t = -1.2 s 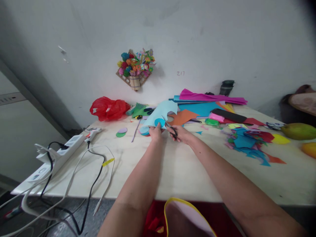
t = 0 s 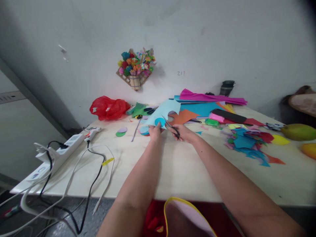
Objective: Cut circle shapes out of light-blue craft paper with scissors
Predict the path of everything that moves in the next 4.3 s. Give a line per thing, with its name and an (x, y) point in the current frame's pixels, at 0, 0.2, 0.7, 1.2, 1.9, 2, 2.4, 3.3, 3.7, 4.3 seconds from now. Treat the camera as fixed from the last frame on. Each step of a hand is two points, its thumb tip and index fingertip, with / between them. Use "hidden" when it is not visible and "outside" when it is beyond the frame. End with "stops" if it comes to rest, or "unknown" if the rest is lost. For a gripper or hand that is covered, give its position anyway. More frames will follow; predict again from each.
black-handled scissors: (171, 128) (172, 128) (172, 127) (173, 127) (175, 127) (175, 127) (175, 127) (176, 127) stops
light-blue craft paper sheet: (165, 110) (166, 110) (168, 110) (169, 110) (170, 110) (171, 110) (171, 111) (173, 112) stops
right hand: (167, 130)/(172, 131) (167, 130)/(172, 131) (167, 130)/(172, 131) (170, 131)/(174, 131) (170, 130)/(176, 131) (170, 130)/(176, 131) (171, 129)/(176, 131) (174, 129)/(177, 131) stops

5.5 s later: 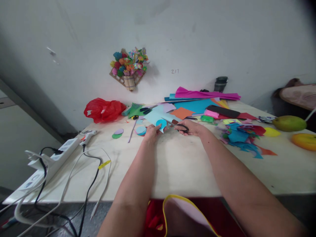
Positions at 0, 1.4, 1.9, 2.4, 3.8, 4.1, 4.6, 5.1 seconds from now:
left hand: (162, 124)/(162, 124) (164, 126)/(163, 126) (162, 127)/(164, 127) (163, 128)/(164, 128) (164, 129)/(165, 129) (163, 130)/(164, 129) stops

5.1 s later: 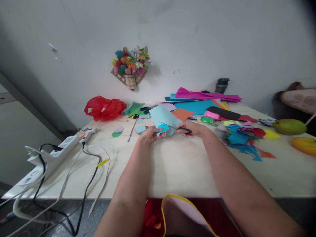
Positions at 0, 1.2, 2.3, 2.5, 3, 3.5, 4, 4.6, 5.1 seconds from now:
black-handled scissors: (178, 129) (178, 130) (179, 130) (182, 129) (189, 122) (186, 127) (190, 128) stops
bright blue paper circle template: (163, 128) (164, 130) (164, 130) (162, 127) (161, 125) (162, 126) (164, 128) (169, 132) (168, 128)
left hand: (164, 130)/(163, 131) (165, 132)/(164, 133) (165, 132)/(163, 133) (165, 128)/(163, 129) (164, 125)/(160, 126) (166, 126)/(162, 127) (168, 128)/(165, 129) (173, 132)/(172, 132) (170, 127)/(169, 128)
right hand: (177, 133)/(179, 134) (177, 135)/(180, 134) (181, 135)/(184, 135) (182, 134)/(186, 135) (180, 124)/(187, 128) (180, 129)/(183, 128) (177, 123)/(180, 127) (164, 130)/(172, 131) (163, 124)/(171, 127)

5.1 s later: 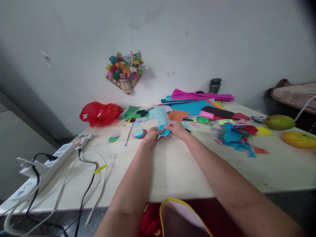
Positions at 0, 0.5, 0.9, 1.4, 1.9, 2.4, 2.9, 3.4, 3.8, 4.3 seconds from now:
black-handled scissors: (182, 131) (182, 131) (182, 131) (182, 131) (182, 131) (177, 130) (173, 118) (169, 131) stops
light-blue craft paper sheet: (161, 118) (168, 112) (166, 114) (165, 115) (161, 118) (162, 118) (163, 119) (160, 117) (160, 117) (161, 115)
bright blue paper circle template: (164, 130) (165, 124) (164, 125) (160, 125) (156, 126) (155, 125) (152, 123) (151, 123) (151, 123) (154, 123)
left hand: (167, 129)/(166, 130) (164, 121)/(166, 123) (166, 121)/(166, 125) (162, 123)/(162, 126) (157, 123)/(155, 126) (156, 124)/(155, 126) (154, 121)/(153, 123) (153, 120)/(152, 123) (153, 121)/(152, 124) (156, 120)/(155, 124)
right hand: (160, 126)/(167, 129) (164, 119)/(169, 125) (162, 119)/(168, 126) (163, 122)/(166, 127) (178, 124)/(178, 126) (181, 131)/(179, 128) (175, 121)/(174, 118) (174, 132)/(177, 134) (170, 133)/(176, 134) (165, 132)/(170, 131)

